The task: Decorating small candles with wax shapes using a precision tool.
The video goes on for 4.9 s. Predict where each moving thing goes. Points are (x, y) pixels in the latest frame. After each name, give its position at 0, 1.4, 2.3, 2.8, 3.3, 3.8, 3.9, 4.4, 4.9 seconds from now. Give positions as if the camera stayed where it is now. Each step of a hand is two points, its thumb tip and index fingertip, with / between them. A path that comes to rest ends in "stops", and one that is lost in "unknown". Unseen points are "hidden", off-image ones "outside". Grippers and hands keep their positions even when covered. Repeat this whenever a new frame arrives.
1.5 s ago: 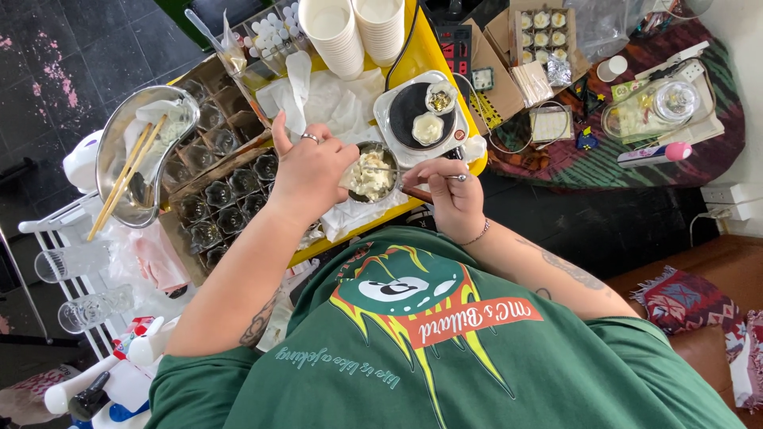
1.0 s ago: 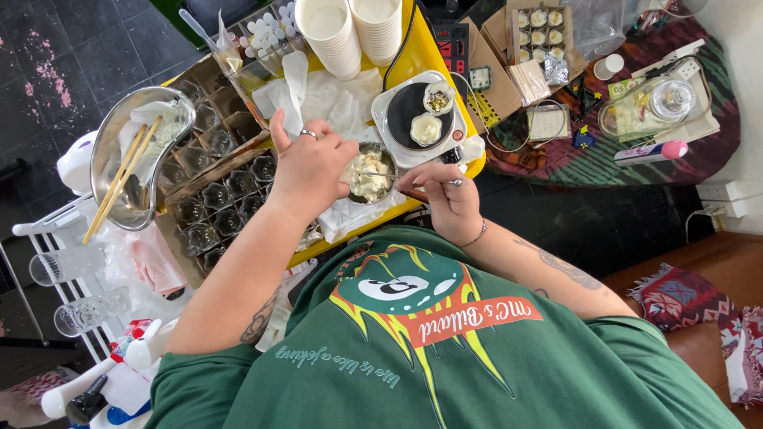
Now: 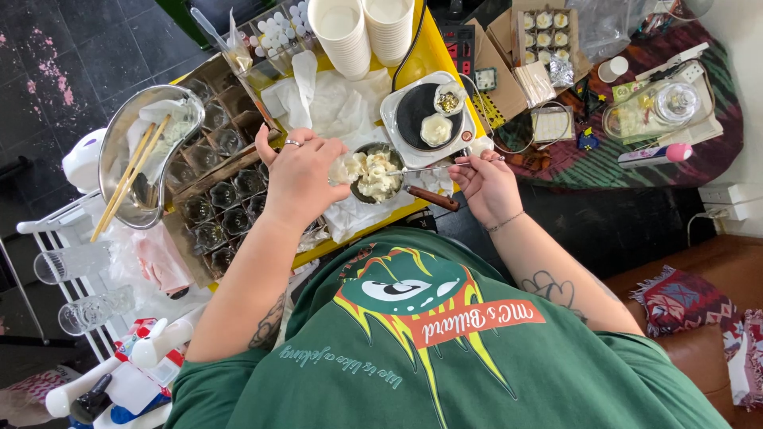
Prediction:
long thin metal spoon: (432, 167) (370, 203) (386, 213) (377, 205) (386, 211) (424, 207) (440, 204) (405, 190) (392, 197)
small faceted glass candle cup: (347, 169) (332, 151) stops
left hand: (345, 188)/(343, 155) (333, 174)/(334, 139) stops
right hand: (475, 157)/(482, 159) (387, 244)/(368, 235) (404, 249)/(391, 239) (401, 252)/(382, 239) (405, 258)/(392, 245) (451, 224)/(441, 215) (469, 213)/(464, 205) (403, 232)/(401, 220) (394, 240)/(378, 221)

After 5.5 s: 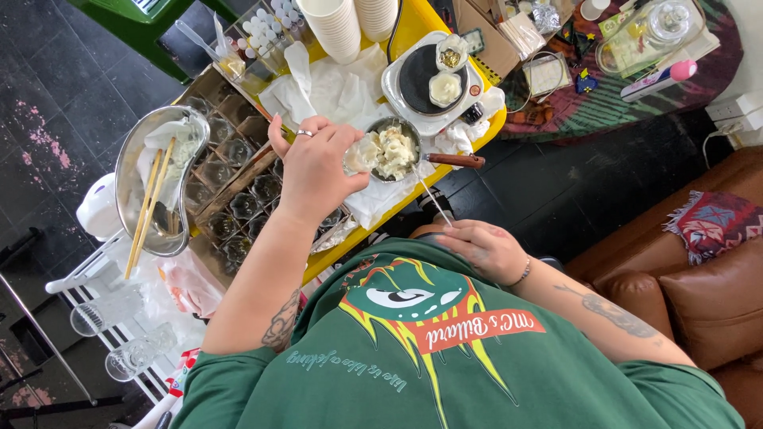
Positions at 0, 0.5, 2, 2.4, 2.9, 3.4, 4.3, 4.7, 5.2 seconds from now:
long thin metal spoon: (438, 205) (491, 170) (457, 149) (449, 153) (433, 176) (426, 187) (450, 171) (465, 129) (470, 129)
small faceted glass candle cup: (362, 155) (364, 162) (378, 167) (382, 171) stops
left hand: (366, 176)/(358, 142) (374, 181)/(363, 145) (388, 178)/(373, 154) (392, 181)/(379, 153) (386, 181)/(381, 155) (389, 181)/(368, 155) (395, 190)/(373, 161) (395, 199)/(380, 163) (393, 192)/(376, 165)
right hand: (453, 250)/(440, 237) (540, 185)/(534, 174) (518, 156)/(503, 148) (498, 163)/(484, 155) (458, 195)/(464, 189) (459, 223)/(455, 212) (484, 198)/(483, 183) (539, 89)/(511, 104) (561, 93)/(529, 104)

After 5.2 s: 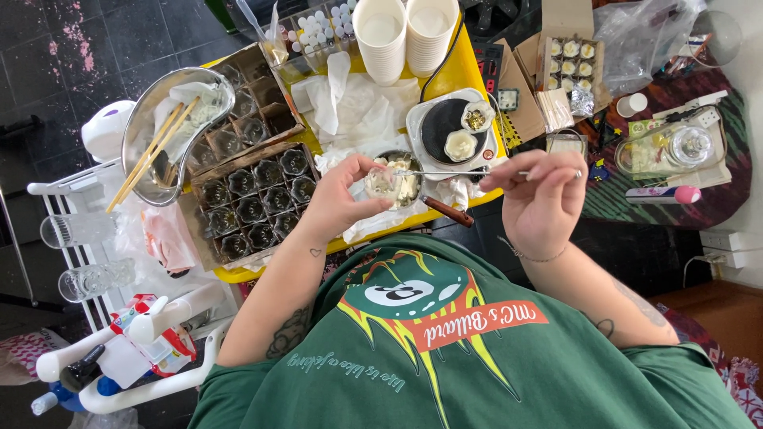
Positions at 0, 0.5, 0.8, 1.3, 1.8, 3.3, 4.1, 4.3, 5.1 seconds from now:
long thin metal spoon: (479, 173) (482, 183) (471, 196) (479, 193) (486, 166) (515, 176) (504, 175) (504, 178) (477, 208)
small faceted glass candle cup: (381, 184) (381, 176) (382, 174) (388, 173) (394, 172) (391, 182) stops
left hand: (388, 205)/(381, 174) (392, 198)/(379, 170) (393, 187)/(378, 166) (403, 184)/(384, 166) (412, 188)/(393, 153) (403, 204)/(379, 170) (404, 205)/(388, 173) (404, 206)/(389, 172) (404, 205)/(381, 172)
right hand: (571, 172)/(540, 171) (577, 211)/(549, 195) (547, 239)/(521, 219) (564, 226)/(533, 209) (575, 159)/(551, 162) (616, 167)/(582, 171) (605, 163)/(576, 171) (604, 166)/(576, 174) (573, 249)/(532, 232)

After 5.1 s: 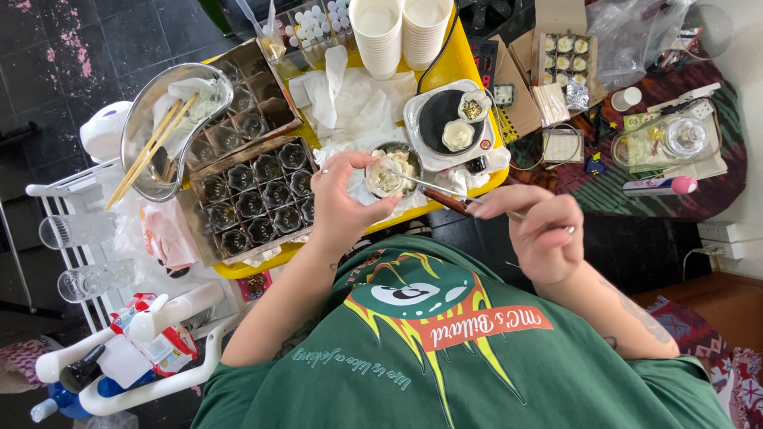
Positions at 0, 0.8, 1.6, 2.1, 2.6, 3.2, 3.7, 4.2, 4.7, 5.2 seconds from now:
long thin metal spoon: (467, 199) (479, 229) (490, 177) (518, 179) (580, 172) (616, 171) (598, 165) (600, 166) (599, 167) (530, 156)
small faceted glass candle cup: (384, 176) (391, 184) (398, 189) (408, 190) (421, 130) (436, 117) (427, 107) stops
small faceted glass candle cup with white wax: (458, 135) (458, 135) (458, 135) (458, 135) (458, 135) (458, 135) (458, 135) (451, 146) (448, 161) (387, 183)
left hand: (396, 200)/(373, 166) (399, 205)/(381, 168) (408, 212)/(394, 175) (412, 215)/(398, 174) (419, 151)/(413, 112) (429, 142)/(426, 106) (432, 179)/(437, 127) (441, 167)/(436, 137) (442, 182)/(437, 151) (394, 206)/(382, 167)
right hand: (562, 238)/(523, 223) (538, 280)/(527, 260) (585, 161)/(556, 170) (641, 174)/(604, 182) (707, 173)/(662, 181) (748, 177)/(700, 189) (723, 160)/(680, 175) (727, 164)/(682, 179) (725, 164)/(679, 181) (655, 133)/(615, 149)

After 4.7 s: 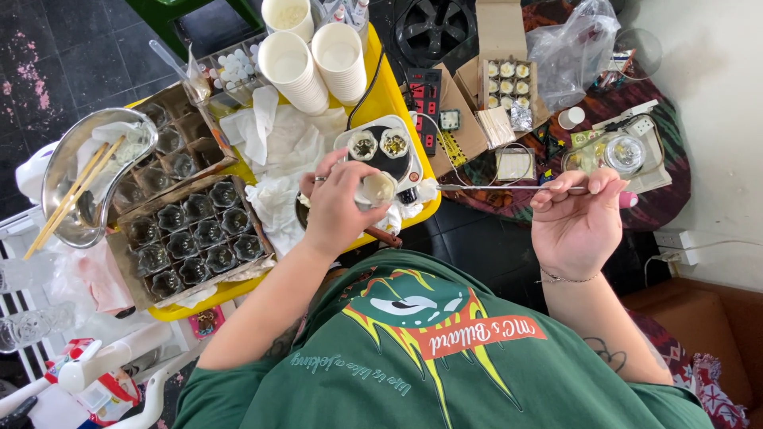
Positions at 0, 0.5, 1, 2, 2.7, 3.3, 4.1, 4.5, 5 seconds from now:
long thin metal spoon: (522, 187) (455, 181) (353, 235) (300, 234) (314, 244) (317, 242) (323, 214) (344, 208) (350, 206)
small faceted glass candle cup with white wax: (376, 189) (306, 217) (284, 216) (287, 211) (301, 209) (298, 221) (306, 226) (306, 222) (298, 215)
left hand: (383, 206)/(374, 178) (329, 234)/(318, 197) (319, 231)/(293, 202) (318, 234)/(296, 199) (331, 231)/(308, 198) (326, 239)/(316, 209) (330, 244)/(321, 208) (330, 240)/(320, 209) (327, 227)/(312, 201)
right hand: (626, 182)/(589, 199) (558, 157)/(526, 173) (402, 254)/(394, 239) (322, 251)/(310, 250) (327, 285)/(322, 272) (331, 260)/(330, 256) (341, 216)/(348, 218) (369, 197)/(367, 206) (382, 201)/(376, 204)

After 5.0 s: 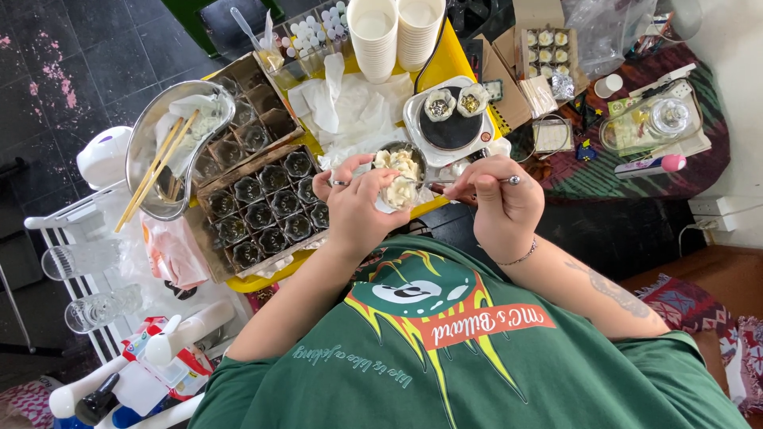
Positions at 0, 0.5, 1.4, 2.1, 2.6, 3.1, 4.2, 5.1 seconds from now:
long thin metal spoon: (446, 182) (450, 189) (424, 179) (387, 159) (389, 169) (399, 159) (405, 170) (405, 168)
small faceted glass candle cup with white wax: (398, 193) (392, 184) (391, 194) (363, 177) stops
left hand: (404, 208)/(393, 181) (401, 195)/(383, 173) (397, 207)/(386, 178) (368, 191)/(351, 166) (364, 194)/(351, 171) (358, 191)/(352, 164) (350, 186)/(351, 162) (348, 188)/(349, 164)
right hand: (485, 175)/(472, 180) (489, 189)/(472, 187) (468, 179)/(451, 185) (422, 147)/(411, 157) (428, 162)/(418, 168) (437, 153)/(430, 159) (443, 169)/(435, 176) (450, 168)/(441, 176)

